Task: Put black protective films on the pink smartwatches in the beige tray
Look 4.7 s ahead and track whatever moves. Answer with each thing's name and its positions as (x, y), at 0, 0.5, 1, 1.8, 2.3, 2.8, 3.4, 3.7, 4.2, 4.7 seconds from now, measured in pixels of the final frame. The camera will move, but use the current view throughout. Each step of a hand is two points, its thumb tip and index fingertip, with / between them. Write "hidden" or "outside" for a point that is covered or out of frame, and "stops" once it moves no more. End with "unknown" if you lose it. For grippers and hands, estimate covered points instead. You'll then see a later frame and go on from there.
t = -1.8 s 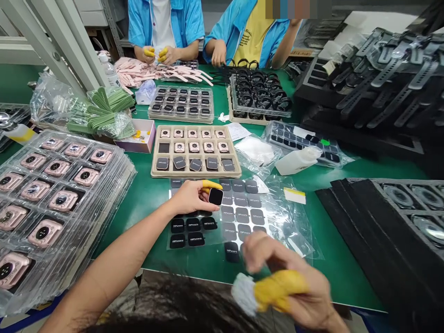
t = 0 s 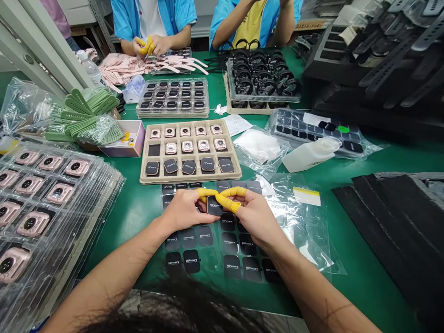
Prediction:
pink smartwatch: (214, 205) (214, 206) (214, 204) (164, 157) (152, 149) stops
pink smartwatch: (171, 148) (171, 148) (171, 148) (171, 148) (171, 148) (169, 148) (210, 198) (208, 200) (212, 199) (211, 197)
black protective film: (214, 206) (215, 206) (214, 203) (164, 157) hidden hidden (152, 151) stops
left hand: (217, 219)/(217, 200) (217, 219)/(217, 200) (215, 219)/(217, 200) (177, 172)/(169, 154) (156, 153)/(157, 142) (173, 150)/(166, 145) (223, 202)/(213, 194) (221, 208)/(208, 186) (222, 214)/(211, 193) (222, 213)/(209, 187)
right hand: (216, 198)/(219, 197) (216, 198)/(220, 196) (209, 207)/(217, 186) (220, 194)/(218, 186) (208, 205)/(201, 203) (207, 206)/(200, 206) (220, 195)/(218, 186) (217, 200)/(214, 193) (264, 198)/(259, 196) (289, 183)/(286, 181)

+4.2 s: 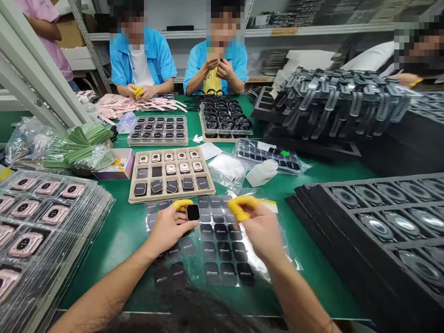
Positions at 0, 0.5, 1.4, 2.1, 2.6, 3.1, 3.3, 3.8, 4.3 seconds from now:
pink smartwatch: (193, 213) (192, 211) (185, 217) (190, 210) (183, 214) (181, 211) (181, 210) (182, 211) (178, 209)
small white wiping cloth: (237, 197) (239, 195) (194, 226) (217, 203) (229, 203) stops
clear sheet of black films: (172, 248) (172, 248) (172, 248) (172, 248) (166, 253) (161, 246) (161, 246) (169, 255) (164, 259)
left hand: (200, 224)/(192, 208) (200, 223)/(190, 203) (197, 229)/(196, 209) (198, 222)/(191, 204) (194, 224)/(189, 206) (193, 222)/(187, 205) stops
right hand: (230, 208)/(228, 207) (251, 196)/(250, 195) (198, 211)/(194, 212) (217, 198)/(215, 198) (178, 273)/(168, 254) (187, 247)/(170, 252) (188, 246)/(170, 250) (187, 285)/(172, 256) (178, 300)/(163, 271)

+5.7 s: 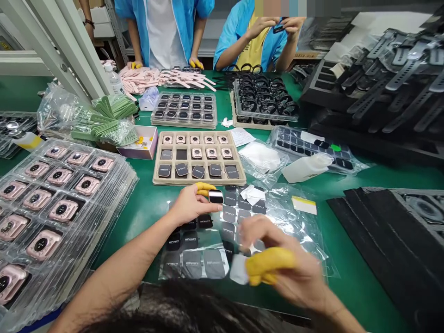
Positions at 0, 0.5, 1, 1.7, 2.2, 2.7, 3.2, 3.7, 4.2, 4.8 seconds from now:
pink smartwatch: (216, 197) (222, 205) (223, 205) (223, 205) (223, 205) (221, 207) (212, 184) (181, 150) stops
pink smartwatch: (196, 153) (196, 153) (196, 153) (196, 153) (196, 153) (196, 153) (196, 153) (196, 153) (196, 152) (217, 207)
black protective film: (239, 269) (226, 205) (225, 205) (224, 205) (224, 206) (221, 208) (212, 184) hidden hidden (181, 152)
left hand: (223, 209)/(215, 191) (222, 217)/(221, 200) (221, 217)/(221, 202) (222, 218)/(221, 203) (223, 218)/(222, 203) (224, 218)/(221, 201) (222, 197)/(212, 178) (189, 157)/(180, 143) (197, 149)/(198, 149) (231, 215)/(224, 203)
right hand: (244, 243)/(238, 255) (224, 197)/(227, 199) stops

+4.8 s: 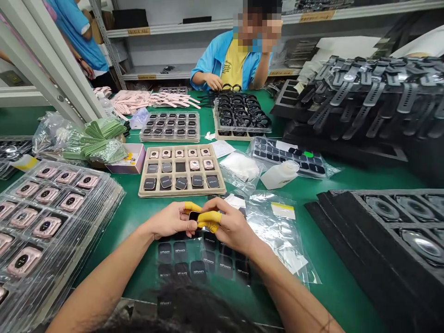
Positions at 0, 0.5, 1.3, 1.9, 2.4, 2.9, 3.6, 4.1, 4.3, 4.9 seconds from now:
pink smartwatch: (194, 217) (193, 205) (195, 213) (202, 210) (201, 217) (200, 216) (199, 212) (202, 217) stops
black protective film: hidden hidden hidden hidden hidden hidden (175, 275) (204, 219) stops
small white wiping cloth: (235, 201) (235, 201) (199, 218) (211, 203) (227, 201) stops
left hand: (203, 224)/(203, 213) (201, 213)/(197, 200) (202, 225)/(201, 205) (206, 226)/(202, 208) (205, 231)/(202, 212) (205, 232)/(202, 212) (205, 226)/(201, 208) (204, 231)/(204, 211) (204, 230)/(204, 215) (205, 231)/(203, 218)
right hand: (207, 218)/(198, 221) (273, 213)/(274, 207) (205, 208)/(200, 209) (215, 199)/(211, 196) (188, 277)/(179, 248) (191, 254)/(176, 241) (190, 270)/(181, 285) (199, 209)/(207, 209) stops

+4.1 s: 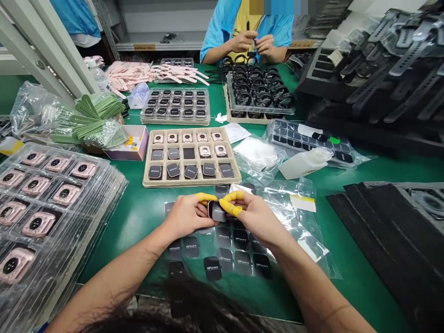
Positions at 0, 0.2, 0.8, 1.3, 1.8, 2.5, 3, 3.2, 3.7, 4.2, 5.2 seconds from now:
pink smartwatch: (215, 210) (216, 211) (216, 211) (216, 211) (207, 192) (195, 167) (188, 153) stops
pink smartwatch: (205, 151) (205, 151) (205, 151) (205, 151) (205, 151) (205, 151) (221, 196) (218, 204) (202, 202) (204, 202) (204, 207)
black protective film: (219, 213) (217, 212) (217, 212) (216, 209) (207, 192) (195, 167) (188, 153) stops
small white wiping cloth: (240, 189) (240, 189) (240, 189) (240, 189) (240, 189) (240, 189) (240, 189) (240, 189) (240, 189) (213, 206) (211, 211)
left hand: (217, 225)/(216, 202) (216, 224)/(215, 207) (218, 225)/(215, 211) (219, 227)/(217, 207) (218, 205)/(206, 182) (204, 154)/(204, 154) (226, 194)/(223, 185) (225, 199)/(216, 191) (208, 193)/(203, 193) (213, 218)/(206, 194) (213, 221)/(207, 200)
right hand: (215, 203)/(221, 202) (214, 205)/(219, 205) (214, 204)/(219, 203) (212, 210)/(217, 190) (224, 196)/(222, 186) (201, 223)/(194, 219) (234, 204)/(226, 190) (244, 211)/(226, 211) (269, 220)/(267, 208) (224, 206)/(215, 207) (213, 201)/(209, 202)

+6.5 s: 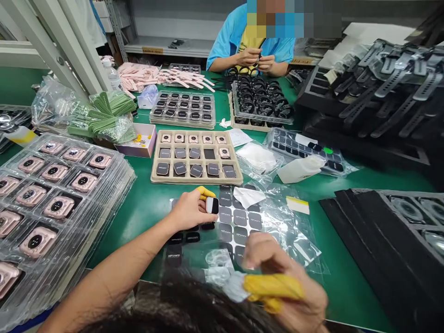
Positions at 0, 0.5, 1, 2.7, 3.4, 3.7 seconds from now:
pink smartwatch: (212, 205) (214, 205) (214, 205) hidden (217, 150) (217, 150)
pink smartwatch: (224, 153) (224, 153) (224, 153) hidden (212, 210) (205, 198)
black protective film: (236, 287) (216, 206) (215, 206) hidden (217, 150) (217, 150)
right hand: (242, 266)/(235, 275) (216, 203)/(222, 201) (215, 202)/(220, 200) (203, 230)/(199, 216) (230, 217)/(218, 220) (282, 209)/(282, 204)

